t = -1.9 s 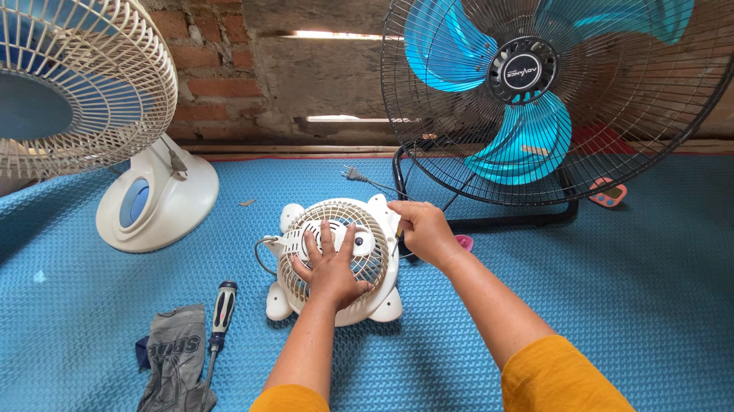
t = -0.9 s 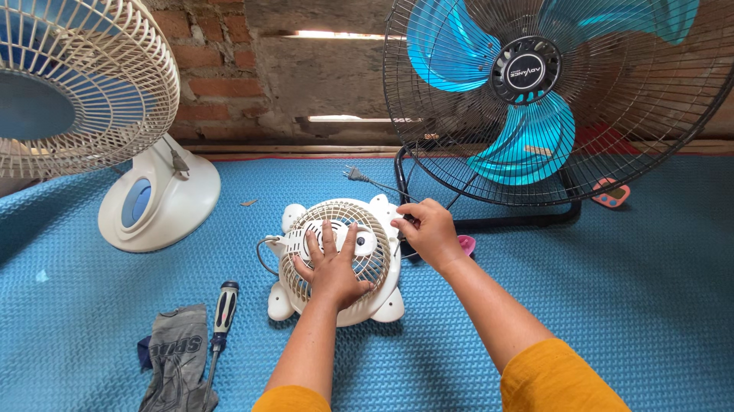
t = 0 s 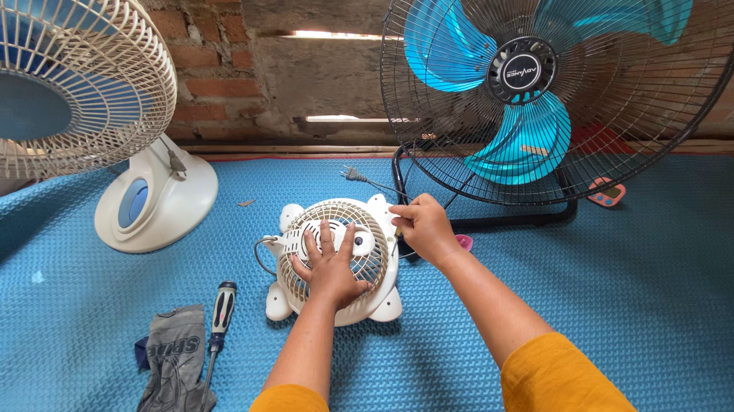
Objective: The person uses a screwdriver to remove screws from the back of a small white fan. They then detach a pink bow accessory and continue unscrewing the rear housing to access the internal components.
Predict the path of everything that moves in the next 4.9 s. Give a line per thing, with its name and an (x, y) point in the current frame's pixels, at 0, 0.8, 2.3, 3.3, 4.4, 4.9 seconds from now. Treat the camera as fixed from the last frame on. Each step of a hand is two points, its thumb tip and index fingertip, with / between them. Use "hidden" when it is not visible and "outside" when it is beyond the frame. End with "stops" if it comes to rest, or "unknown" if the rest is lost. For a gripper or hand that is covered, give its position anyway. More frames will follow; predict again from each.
yellow and black screwdriver: (398, 232) (399, 232) (398, 229) (396, 233) (353, 225) (350, 227)
left hand: (373, 292)/(355, 227) (374, 292)/(356, 227) (376, 293)/(356, 225) (389, 276)/(362, 231) (356, 234)/(345, 237) (352, 234)/(342, 232)
right hand: (394, 221)/(391, 210) (399, 224)/(391, 212) (394, 228)/(391, 216) (396, 216)/(401, 202) (396, 257)/(396, 253) (394, 254)/(397, 255)

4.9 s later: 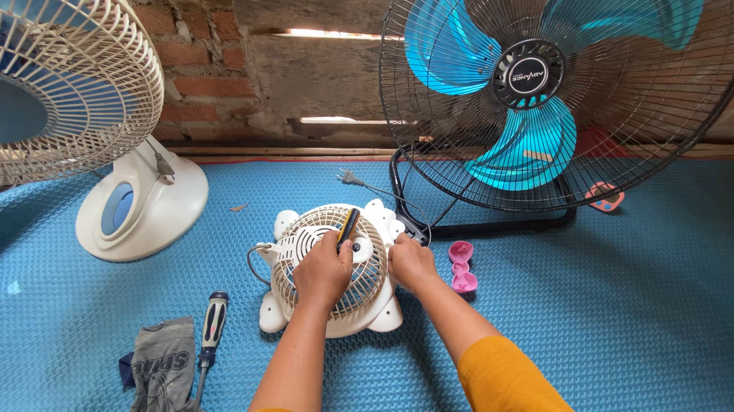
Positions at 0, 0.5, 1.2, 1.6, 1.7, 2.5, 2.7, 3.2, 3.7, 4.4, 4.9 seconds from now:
yellow and black screwdriver: (345, 233) (345, 233) (345, 233) (347, 232) (346, 233) (348, 235) (347, 236) (356, 236) (403, 209) (405, 231) (405, 231)
left hand: (347, 242)/(337, 238) (347, 242)/(337, 236) (348, 244)/(336, 235) (349, 243)/(338, 235) (349, 243)/(338, 235) (351, 246)/(340, 235) (351, 247)/(340, 236) (356, 250)/(349, 238) (356, 262)/(343, 235) stops
right hand: (390, 260)/(393, 261) (392, 259)/(393, 256) (389, 261)/(393, 255) (395, 258)/(398, 256) (393, 262)/(396, 261) (394, 272)/(394, 261) (390, 263)/(392, 258) (350, 237)/(359, 255) (397, 207)/(402, 195) (402, 232)/(407, 221) (402, 234)/(406, 223)

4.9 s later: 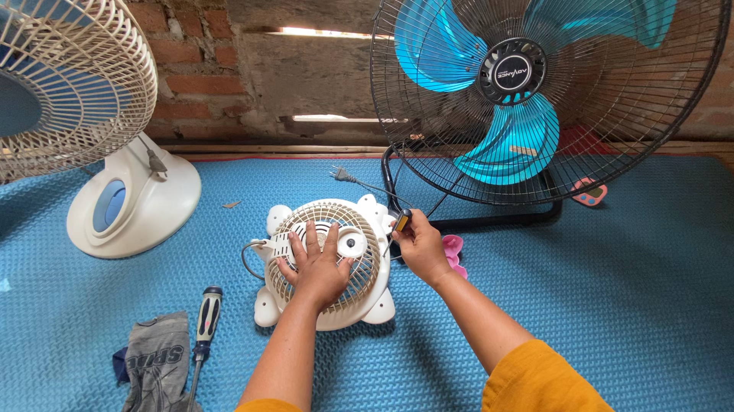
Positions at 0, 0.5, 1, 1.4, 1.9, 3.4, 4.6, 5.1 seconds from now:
right hand: (394, 232)/(398, 221) (390, 230)/(400, 217) (388, 238)/(393, 223) (389, 233)/(391, 218) (395, 232)/(392, 212) (409, 230)/(397, 219) (398, 226)/(395, 211) (399, 228)/(394, 215)

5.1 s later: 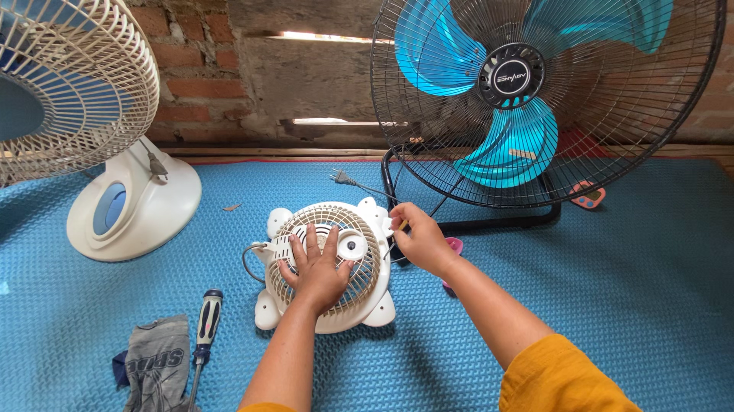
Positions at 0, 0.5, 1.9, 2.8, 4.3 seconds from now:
yellow and black screwdriver: (399, 231) (397, 243) hidden hidden (484, 290)
left hand: (353, 263)/(337, 231) (352, 265)/(337, 231) (351, 266)/(336, 232) (352, 266)/(336, 232) (386, 262)/(384, 230)
right hand: (398, 230)/(393, 217) (388, 243)/(390, 242) (386, 255)/(388, 250) (384, 270)/(385, 256) (454, 267)/(461, 271)

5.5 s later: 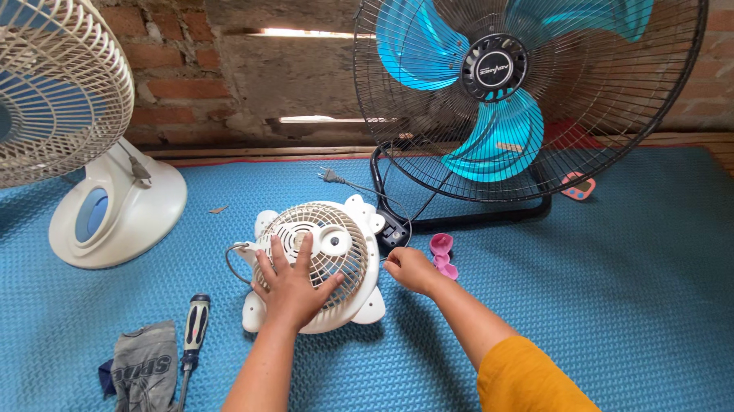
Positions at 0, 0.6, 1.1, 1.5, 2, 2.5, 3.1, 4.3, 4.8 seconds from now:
yellow and black screwdriver: hidden (413, 329) (414, 300) (413, 274) (412, 242) (394, 238) (393, 237) (393, 240) (384, 241)
right hand: (384, 266)/(390, 265) (367, 308)/(369, 294) (377, 285)/(369, 273) (378, 267)/(377, 247) (408, 241)/(404, 219) (398, 232)/(397, 223) (394, 236)/(391, 228) (389, 225)/(407, 223) (388, 248)/(383, 239)

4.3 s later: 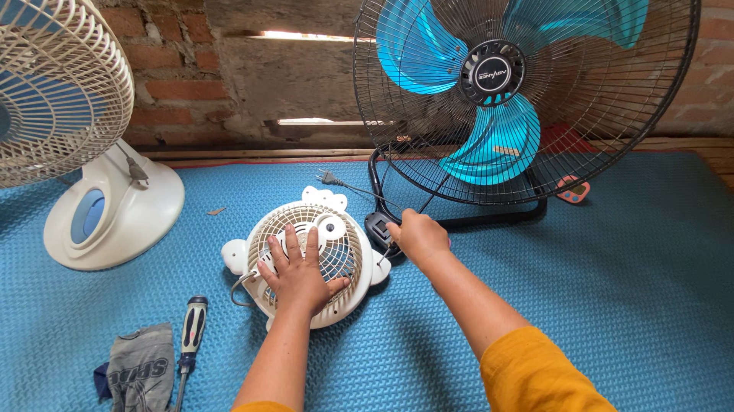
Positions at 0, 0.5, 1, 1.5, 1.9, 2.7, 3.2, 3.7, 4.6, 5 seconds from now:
right hand: (388, 227)/(406, 226) (387, 250)/(382, 242) (379, 234)/(387, 223) (408, 252)/(394, 239) (397, 247)/(393, 232) (401, 248)/(390, 232) (399, 256)/(393, 240) (389, 253)/(392, 243) (385, 240)/(391, 233) (397, 244)/(398, 232)

